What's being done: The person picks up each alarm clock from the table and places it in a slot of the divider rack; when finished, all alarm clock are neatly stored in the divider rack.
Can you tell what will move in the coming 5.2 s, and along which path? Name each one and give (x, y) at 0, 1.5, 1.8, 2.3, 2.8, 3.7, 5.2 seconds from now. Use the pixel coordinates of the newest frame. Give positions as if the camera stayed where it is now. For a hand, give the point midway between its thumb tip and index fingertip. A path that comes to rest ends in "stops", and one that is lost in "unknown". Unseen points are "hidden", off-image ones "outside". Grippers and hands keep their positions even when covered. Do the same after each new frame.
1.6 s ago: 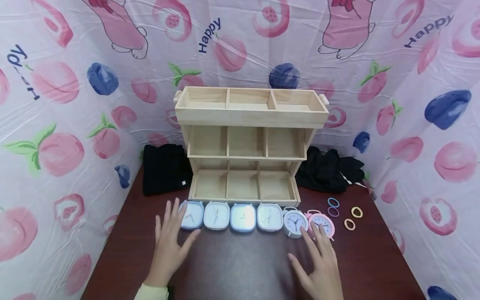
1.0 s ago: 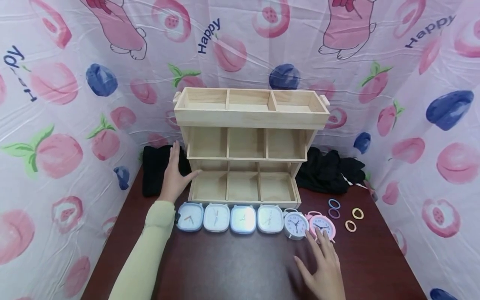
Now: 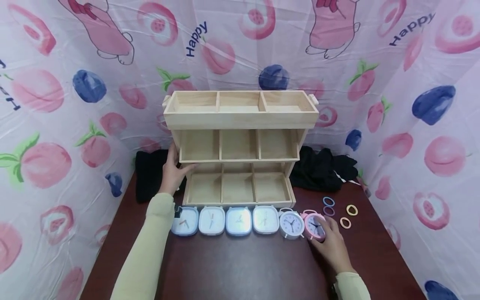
pink round alarm clock: (315, 226) (273, 189) (269, 191) stops
pale blue round alarm clock: (292, 224) (292, 224) (292, 224) (292, 224) (292, 224) (290, 226) (273, 206)
right hand: (318, 228) (278, 193) (273, 192) (272, 195) (276, 197) (292, 228) (278, 210)

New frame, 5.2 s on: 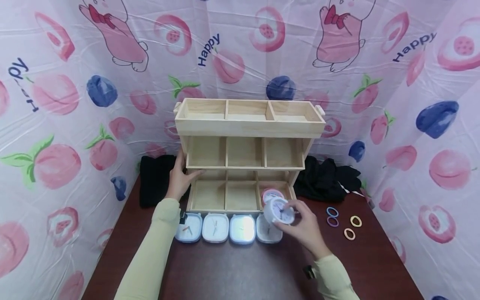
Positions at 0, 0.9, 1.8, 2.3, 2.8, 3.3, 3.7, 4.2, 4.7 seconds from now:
pale blue round alarm clock: (280, 212) (242, 197) stops
white square alarm clock: (269, 231) (269, 231) (269, 231) (270, 230) (272, 241) (275, 246) (272, 229) (228, 201) (205, 197)
right hand: (284, 217) (245, 203) (266, 210) (273, 232) (278, 240) (283, 248) (278, 230) (233, 204) (211, 201)

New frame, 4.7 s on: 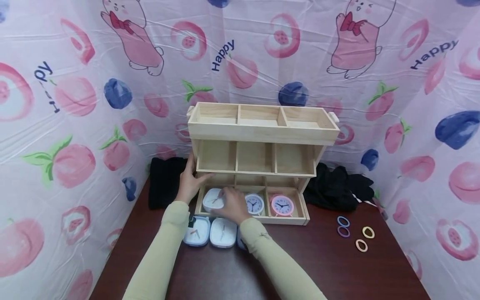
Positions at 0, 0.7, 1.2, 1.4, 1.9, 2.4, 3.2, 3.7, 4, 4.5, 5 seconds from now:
blue square alarm clock: (241, 239) (241, 239) (241, 239) (241, 239) (253, 238) (262, 249) (278, 222) (295, 167) (295, 158) (292, 157) (291, 158)
right hand: (220, 204) (221, 207) (239, 215) (245, 227) (252, 244) (263, 254) (283, 230) (297, 177) (298, 165) (294, 164) (293, 167)

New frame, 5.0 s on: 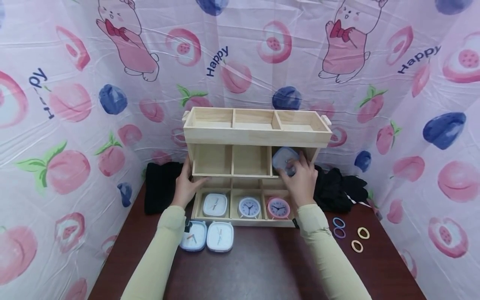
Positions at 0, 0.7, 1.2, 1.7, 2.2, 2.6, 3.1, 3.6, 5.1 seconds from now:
white square alarm clock: (220, 237) (220, 237) (219, 236) (222, 243) (231, 245) (237, 223) (252, 168) (250, 159) (253, 159)
right hand: (288, 169) (244, 208) (221, 235) (228, 244) (237, 246) (241, 226) (255, 175) (252, 165) (209, 231)

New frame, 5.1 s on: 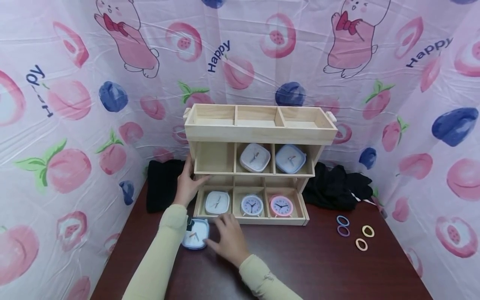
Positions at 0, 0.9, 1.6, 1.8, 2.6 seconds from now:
blue square alarm clock: (196, 234) (194, 237) (210, 250) (214, 248) (216, 164)
right hand: (212, 230) (202, 236) (217, 249) (220, 248) (224, 173)

